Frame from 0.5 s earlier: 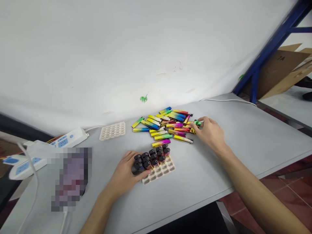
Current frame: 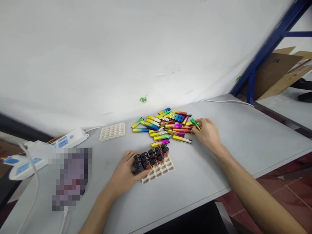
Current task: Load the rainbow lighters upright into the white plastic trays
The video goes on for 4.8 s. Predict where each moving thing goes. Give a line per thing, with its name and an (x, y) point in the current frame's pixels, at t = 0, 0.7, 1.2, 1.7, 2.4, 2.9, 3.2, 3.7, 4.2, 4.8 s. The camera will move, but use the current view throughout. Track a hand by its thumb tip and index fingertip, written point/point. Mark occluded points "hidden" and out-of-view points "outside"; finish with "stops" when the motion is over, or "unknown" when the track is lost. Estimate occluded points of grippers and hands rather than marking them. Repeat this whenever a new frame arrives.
green and yellow lighter: (195, 124) (191, 124) (192, 131) (191, 130) (179, 133) (170, 156) stops
silver and yellow lighter: (182, 139) (182, 139) (182, 139) (182, 139) (182, 139) (182, 139) (182, 139) (182, 139) (188, 126) (189, 138)
right hand: (195, 127)/(195, 123) (185, 124)/(188, 124) (190, 122)/(193, 136) (189, 123)/(193, 136) (180, 134)/(181, 136) (171, 157)/(171, 152) (171, 157)/(171, 153) (185, 143)/(189, 141) (187, 125)/(185, 128) (188, 129)/(185, 136)

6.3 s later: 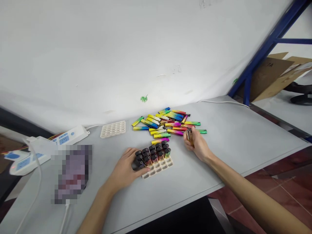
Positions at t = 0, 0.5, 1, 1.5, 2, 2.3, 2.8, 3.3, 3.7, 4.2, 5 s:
silver and yellow lighter: (189, 135) (160, 169) (144, 168) stops
magenta and yellow lighter: (175, 132) (175, 132) (175, 132) (175, 132) (179, 133) (185, 124) (190, 133) (190, 132) (180, 132) (157, 166) (149, 164)
left hand: (149, 167)/(145, 157) (150, 178)/(145, 152) (150, 178)/(146, 158) (150, 173)/(143, 160) (149, 173)/(144, 160) (149, 172)/(143, 160) (149, 172)/(144, 158) (149, 172)/(145, 156) (148, 171)/(145, 152) (150, 176)/(144, 146) (151, 171)/(143, 143)
right hand: (190, 127)/(186, 140) (167, 170)/(166, 163) (147, 172)/(146, 168) (160, 146)/(169, 152) (182, 133)/(184, 132) (185, 120)/(184, 125) (189, 125)/(189, 136) (189, 125)/(188, 137) (181, 133)/(179, 137) (163, 169)/(162, 163) (184, 130)/(185, 129)

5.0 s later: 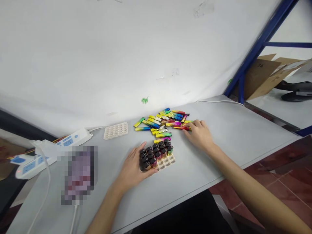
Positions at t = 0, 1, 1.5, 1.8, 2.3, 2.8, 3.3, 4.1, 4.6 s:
red and gold lighter: (182, 128) (184, 126) (193, 131) (187, 133) (193, 132) (192, 132) (182, 148) (159, 161) (157, 158)
left hand: (155, 168)/(146, 143) (153, 168)/(147, 144) (154, 168)/(147, 144) (154, 168)/(147, 145) (154, 168)/(148, 145) (154, 168)/(148, 145) (155, 169)/(149, 146) (153, 169)/(150, 152) (149, 167)/(146, 148)
right hand: (184, 129)/(185, 128) (185, 127)/(185, 135) (192, 122)/(190, 135) (187, 125)/(186, 132) (191, 125)/(193, 138) (191, 124)/(192, 137) (180, 150)/(182, 148) (164, 160)/(176, 167) (169, 141)/(170, 138)

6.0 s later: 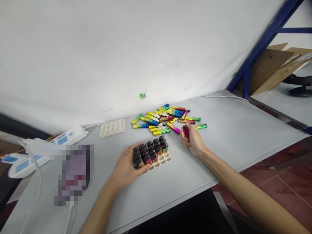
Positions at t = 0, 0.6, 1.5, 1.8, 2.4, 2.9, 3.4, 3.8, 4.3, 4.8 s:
magenta and yellow lighter: (186, 132) (184, 132) (165, 155) (161, 159) (160, 154) stops
magenta and yellow lighter: (174, 127) (174, 127) (174, 127) (174, 127) (174, 127) (179, 124) (184, 121) (188, 124) (187, 124) (179, 128)
left hand: (148, 163)/(144, 145) (148, 164)/(144, 145) (148, 164)/(145, 146) (149, 164)/(145, 146) (148, 164)/(145, 145) (148, 164)/(144, 146) (148, 163)/(144, 147) (146, 164)/(139, 145) (146, 169)/(136, 155) (148, 171)/(134, 157)
right hand: (185, 123)/(185, 136) (185, 123)/(178, 133) (165, 158)/(164, 154) (162, 162)/(160, 159) (168, 150)/(176, 156) (180, 123)/(183, 122) (182, 116)/(178, 120) (186, 114)/(188, 128) (186, 115)/(188, 128) (180, 121)/(177, 129)

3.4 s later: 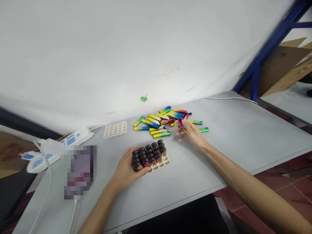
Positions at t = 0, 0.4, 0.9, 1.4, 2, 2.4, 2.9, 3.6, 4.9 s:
magenta and yellow lighter: (183, 125) (188, 128) (188, 128) (179, 132) (169, 150) (166, 155) stops
red and gold lighter: (188, 125) (188, 125) (188, 125) (188, 125) (188, 125) (188, 125) (187, 125) (178, 129) (187, 132)
left hand: (147, 166)/(144, 150) (146, 167)/(139, 148) (146, 172)/(136, 157) (148, 174)/(134, 159) stops
right hand: (181, 121)/(178, 124) (186, 118)/(187, 132) (186, 119)/(188, 132) (179, 126)/(176, 133) (171, 154)/(171, 149) (167, 159)/(172, 155) (187, 126)/(188, 127) (184, 132)/(183, 129) (185, 125)/(189, 138)

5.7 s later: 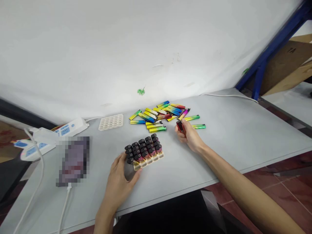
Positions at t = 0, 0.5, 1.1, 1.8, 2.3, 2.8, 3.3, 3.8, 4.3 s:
red and gold lighter: (180, 125) (157, 159) (135, 169) (133, 167) (136, 168) (134, 167) stops
green and yellow lighter: (197, 126) (197, 126) (197, 126) (197, 126) (197, 126) (197, 126) (196, 119) (177, 125) (180, 124)
right hand: (181, 119)/(177, 131) (162, 159)/(159, 152) (139, 173)/(137, 168) (138, 167)/(140, 168) (141, 169)/(144, 168) (193, 129)/(194, 126) (193, 111)/(192, 115) (174, 117)/(171, 121) (179, 115)/(177, 124)

